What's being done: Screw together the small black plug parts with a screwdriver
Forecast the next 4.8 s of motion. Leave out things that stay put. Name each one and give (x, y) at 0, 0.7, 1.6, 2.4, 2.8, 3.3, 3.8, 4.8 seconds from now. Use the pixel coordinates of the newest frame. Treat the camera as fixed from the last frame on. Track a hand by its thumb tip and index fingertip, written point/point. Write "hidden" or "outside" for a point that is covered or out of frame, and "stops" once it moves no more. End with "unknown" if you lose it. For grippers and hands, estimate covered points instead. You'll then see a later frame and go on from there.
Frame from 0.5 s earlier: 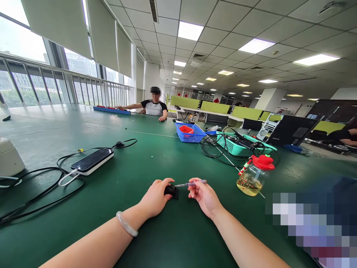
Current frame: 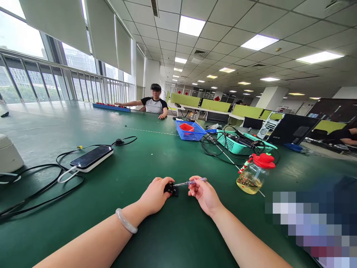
clear-handled screwdriver: (191, 182) (197, 184) (193, 191) (196, 185) (191, 189) (197, 182) (195, 192) (194, 193)
small black plug insert with metal terminals: (175, 192) (178, 204) stops
left hand: (169, 193)/(174, 183) (171, 193)/(174, 186) (172, 195)/(175, 187) (172, 196)/(174, 187) (172, 193)/(175, 186) (167, 185)/(176, 180) (161, 184)/(168, 180) (174, 188)/(173, 179)
right hand: (195, 179)/(191, 180) (202, 176)/(199, 182) (190, 189)/(189, 194) (196, 183)/(192, 185) (190, 189)/(189, 191) (201, 180)/(198, 182) (200, 175)/(198, 186) (198, 175)/(196, 186)

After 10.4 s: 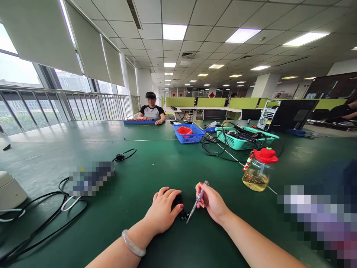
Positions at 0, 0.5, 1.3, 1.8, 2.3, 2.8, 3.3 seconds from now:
clear-handled screwdriver: (197, 200) (198, 200) (197, 200) (201, 194) (199, 195) stops
black plug housing: (177, 201) (177, 201) (179, 206) (174, 207) (101, 224) (77, 226) (76, 226)
small black plug insert with metal terminals: (184, 216) (184, 216) (183, 219) (148, 215) (112, 210) (75, 206) hidden
left hand: (182, 204)/(181, 192) (182, 204)/(181, 192) (191, 229)/(192, 209) (180, 218)/(181, 209) (105, 233)/(110, 222) (77, 209)/(80, 203) (73, 218)/(76, 212)

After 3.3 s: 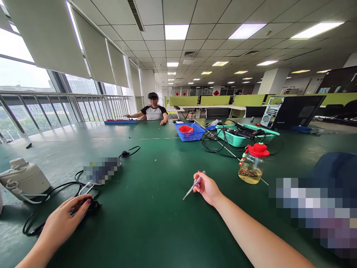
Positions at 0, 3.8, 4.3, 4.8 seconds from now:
black plug housing: (91, 207) hidden hidden (94, 216)

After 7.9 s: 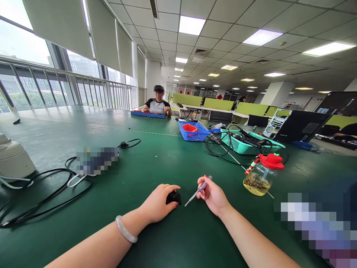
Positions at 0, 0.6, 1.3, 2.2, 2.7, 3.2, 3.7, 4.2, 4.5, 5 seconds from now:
clear-handled screwdriver: (199, 191) (198, 191) (199, 190) (192, 198) (187, 214) (186, 219) stops
left hand: (176, 204)/(181, 189) (174, 204)/(180, 189) (174, 204)/(181, 189) (171, 197)/(176, 183) (169, 197)/(176, 185) (169, 197)/(176, 184) (170, 198)/(177, 185) (171, 197)/(178, 187) stops
right hand: (204, 175)/(199, 182) (204, 175)/(199, 182) (204, 175)/(199, 183) (193, 198)/(190, 202) (185, 215)/(182, 217) (180, 223)/(187, 225) stops

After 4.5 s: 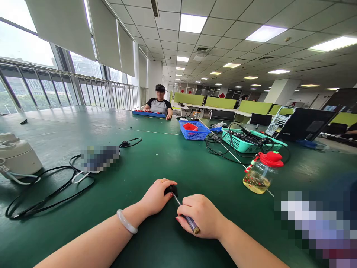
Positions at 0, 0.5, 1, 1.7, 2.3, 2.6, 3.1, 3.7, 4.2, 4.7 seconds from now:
clear-handled screwdriver: (185, 213) (185, 214) (185, 213) (186, 210) (189, 204) (193, 192) (194, 191) (194, 191) (194, 191) (191, 197)
right hand: (180, 216)/(182, 219) (180, 216)/(183, 219) (180, 217)/(184, 219) (181, 210)/(183, 216) (183, 203)/(185, 209) (189, 188)/(188, 196) (190, 185)/(188, 194) (190, 186)/(188, 195) (189, 186)/(187, 194) (186, 195)/(185, 202)

